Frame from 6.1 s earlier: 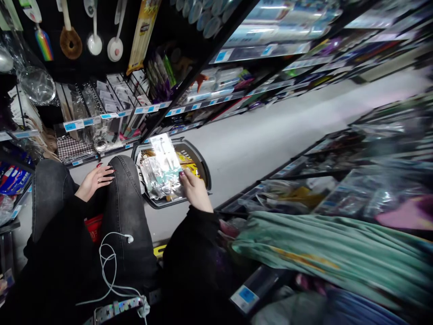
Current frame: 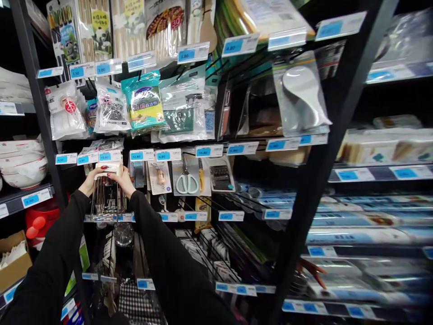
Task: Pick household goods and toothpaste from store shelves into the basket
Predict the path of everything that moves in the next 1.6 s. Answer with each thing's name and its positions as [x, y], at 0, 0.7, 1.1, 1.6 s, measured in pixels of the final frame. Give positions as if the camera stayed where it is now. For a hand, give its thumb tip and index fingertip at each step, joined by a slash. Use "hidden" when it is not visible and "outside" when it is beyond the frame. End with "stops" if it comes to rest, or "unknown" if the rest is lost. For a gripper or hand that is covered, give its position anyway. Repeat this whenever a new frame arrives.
bunch of carded metal dish tongs: [107, 187] [116, 189] [115, 192] [100, 191]
left hand: [104, 168]/[108, 169] [111, 174]/[112, 168] [111, 172]/[110, 164] [91, 176]/[95, 173]

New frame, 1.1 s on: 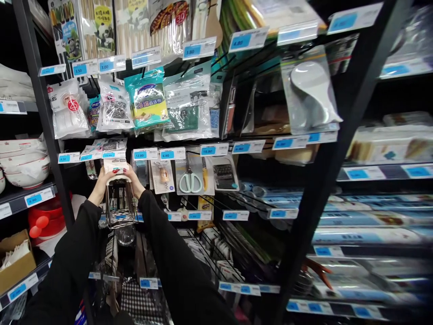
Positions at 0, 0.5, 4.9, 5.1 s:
bunch of carded metal dish tongs: [118, 191] [103, 190] outside outside
left hand: [114, 171]/[113, 163] [94, 175]/[98, 172] outside outside
right hand: [123, 169]/[121, 161] [100, 179]/[121, 163] outside outside

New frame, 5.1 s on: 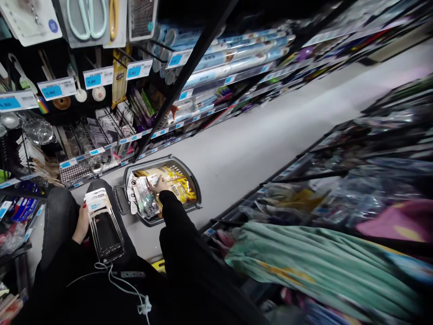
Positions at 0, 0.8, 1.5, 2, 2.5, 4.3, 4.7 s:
bunch of carded metal dish tongs: [104, 224] [102, 226] [98, 216] [99, 219] [101, 221] [105, 221] [107, 219]
metal dish tongs with white card: hidden hidden hidden [113, 219] [139, 234] hidden [171, 187]
right hand: [149, 187]/[160, 177] [99, 222]/[111, 199] [94, 232]/[108, 205] [103, 234]/[122, 198] [162, 218]/[119, 204] unknown

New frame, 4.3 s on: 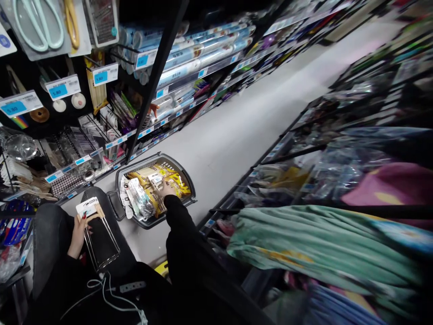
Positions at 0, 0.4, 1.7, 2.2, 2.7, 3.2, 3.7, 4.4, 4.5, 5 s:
bunch of carded metal dish tongs: [97, 233] [99, 231] [101, 230] [92, 231] [97, 231] [96, 231] [100, 230] [103, 225] stops
metal dish tongs with white card: hidden [162, 187] [172, 181] stops
metal dish tongs with white card: hidden hidden hidden hidden [110, 228] [128, 240] [159, 184] [160, 183] [162, 186] [162, 186]
left hand: [86, 214]/[84, 214] [88, 212]/[85, 213] [90, 212]/[87, 213] [75, 220]/[86, 218] [86, 222]/[86, 220] [86, 221]/[86, 220] [90, 220]/[89, 217] [94, 214]/[92, 214] stops

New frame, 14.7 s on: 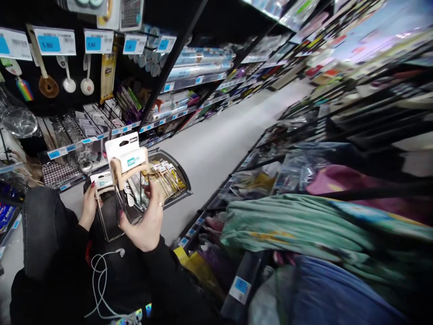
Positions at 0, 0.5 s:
metal dish tongs with white card: [131, 176] [167, 189]
right hand: [122, 210]/[147, 180] [180, 197]/[143, 193]

